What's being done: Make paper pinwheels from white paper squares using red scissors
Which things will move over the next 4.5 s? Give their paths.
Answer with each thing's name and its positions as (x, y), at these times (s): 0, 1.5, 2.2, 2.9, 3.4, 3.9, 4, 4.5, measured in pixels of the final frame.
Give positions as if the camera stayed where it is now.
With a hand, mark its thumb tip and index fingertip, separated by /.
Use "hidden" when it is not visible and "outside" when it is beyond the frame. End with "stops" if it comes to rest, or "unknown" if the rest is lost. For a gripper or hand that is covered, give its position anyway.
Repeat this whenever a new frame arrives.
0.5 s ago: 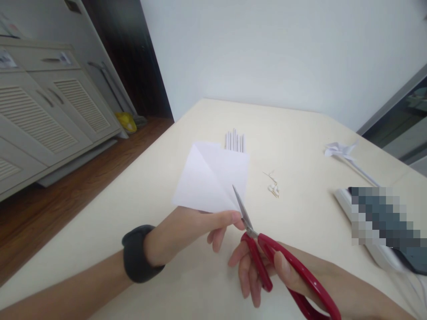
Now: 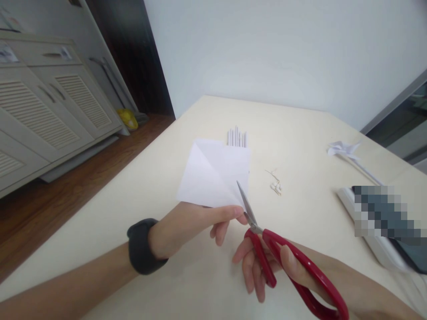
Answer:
creased white paper square: (216, 177) (217, 174) (222, 169) (220, 169) stops
left hand: (244, 206)/(244, 229) (244, 208)/(244, 229) (245, 206)/(237, 227) (244, 207)/(238, 227) (242, 206)/(238, 224) (242, 204)/(242, 220) stops
right hand: (274, 245)/(245, 270) (256, 259)/(257, 277) (264, 262)/(260, 274) (255, 257)/(257, 270) (256, 255)/(256, 270) (254, 255)/(253, 268) (255, 257)/(254, 268) (250, 254)/(254, 272)

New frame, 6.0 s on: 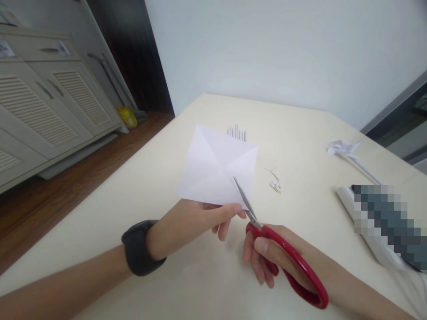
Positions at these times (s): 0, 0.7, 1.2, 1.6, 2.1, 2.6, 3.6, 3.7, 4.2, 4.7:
creased white paper square: (220, 168) (228, 167) (226, 166) (225, 166) (226, 165) (226, 167) (229, 168) (230, 169) (228, 171) (230, 173)
left hand: (240, 206)/(240, 221) (241, 202)/(240, 227) (242, 203)/(233, 232) (241, 203)/(230, 233) (241, 204)/(231, 233) (241, 206)/(232, 234) (238, 201)/(232, 232) (239, 203)/(231, 233) (238, 203)/(228, 237) (238, 205)/(226, 239)
right hand: (254, 246)/(252, 266) (257, 234)/(253, 266) (256, 242)/(243, 266) (253, 244)/(249, 263) (255, 240)/(251, 265) (255, 237)/(250, 265) (257, 237)/(249, 267) (258, 236)/(250, 267) (254, 244)/(256, 273) (257, 239)/(253, 270)

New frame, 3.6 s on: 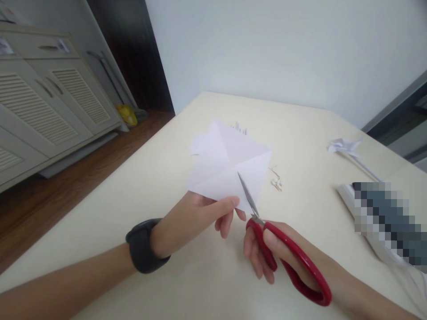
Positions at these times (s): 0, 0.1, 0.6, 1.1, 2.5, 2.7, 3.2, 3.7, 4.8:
creased white paper square: (232, 165) (232, 166) (230, 168) (232, 170) (231, 175) (232, 175) stops
left hand: (240, 198)/(234, 228) (241, 199)/(234, 229) (240, 199)/(231, 233) (240, 202)/(229, 235) (238, 196)/(222, 234) (240, 197)/(222, 235) (240, 197)/(221, 234) (240, 197)/(223, 236) (243, 199)/(222, 237)
right hand: (259, 233)/(252, 262) (261, 232)/(252, 262) (256, 240)/(258, 268) (259, 235)/(255, 266) (257, 231)/(251, 262) (259, 232)/(249, 262) (258, 237)/(254, 266) (255, 239)/(257, 271) (255, 236)/(252, 265)

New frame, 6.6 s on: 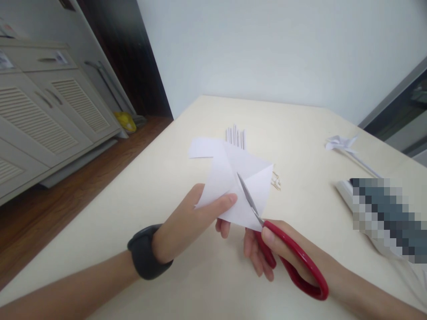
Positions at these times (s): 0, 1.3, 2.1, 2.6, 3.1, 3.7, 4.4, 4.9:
right hand: (260, 229)/(253, 262) (257, 231)/(258, 268) (256, 230)/(239, 253) (258, 231)/(251, 261) (256, 232)/(233, 247) (258, 232)/(254, 262) (255, 234)/(255, 264) (254, 233)/(255, 266)

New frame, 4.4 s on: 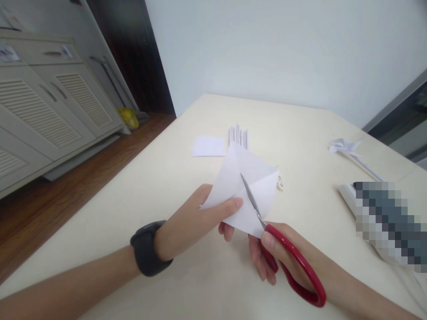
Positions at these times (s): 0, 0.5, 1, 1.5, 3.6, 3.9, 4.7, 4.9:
red-handled scissors: (265, 226) (265, 226) (266, 227) (266, 227) (275, 198) (284, 199) (286, 196) (276, 189)
creased white paper square: (241, 185) (241, 185) (241, 184) (242, 184) (237, 212) (239, 207) (249, 179) (243, 175)
left hand: (242, 199)/(228, 235) (242, 199)/(228, 235) (242, 200)/(228, 234) (241, 199)/(229, 234) (243, 215)/(248, 211) (251, 211)/(260, 205) (259, 215)/(233, 241) (255, 208)/(250, 226)
right hand: (257, 235)/(256, 265) (256, 234)/(256, 267) (256, 233)/(253, 264) (257, 231)/(253, 263) (268, 214)/(262, 222) (267, 207)/(269, 222) (261, 201)/(251, 191) (255, 201)/(246, 190)

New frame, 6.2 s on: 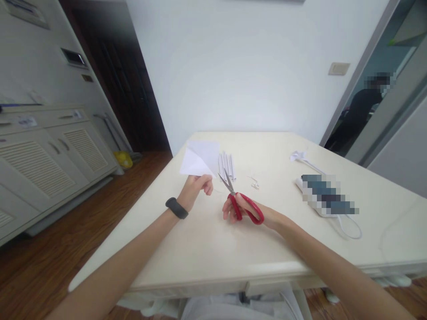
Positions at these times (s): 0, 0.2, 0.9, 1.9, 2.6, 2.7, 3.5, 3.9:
creased white paper square: (200, 159) (203, 157) (211, 163) stops
left hand: (217, 177)/(219, 172) (218, 177)/(221, 180) (221, 183)/(217, 200) (222, 186)/(217, 202) stops

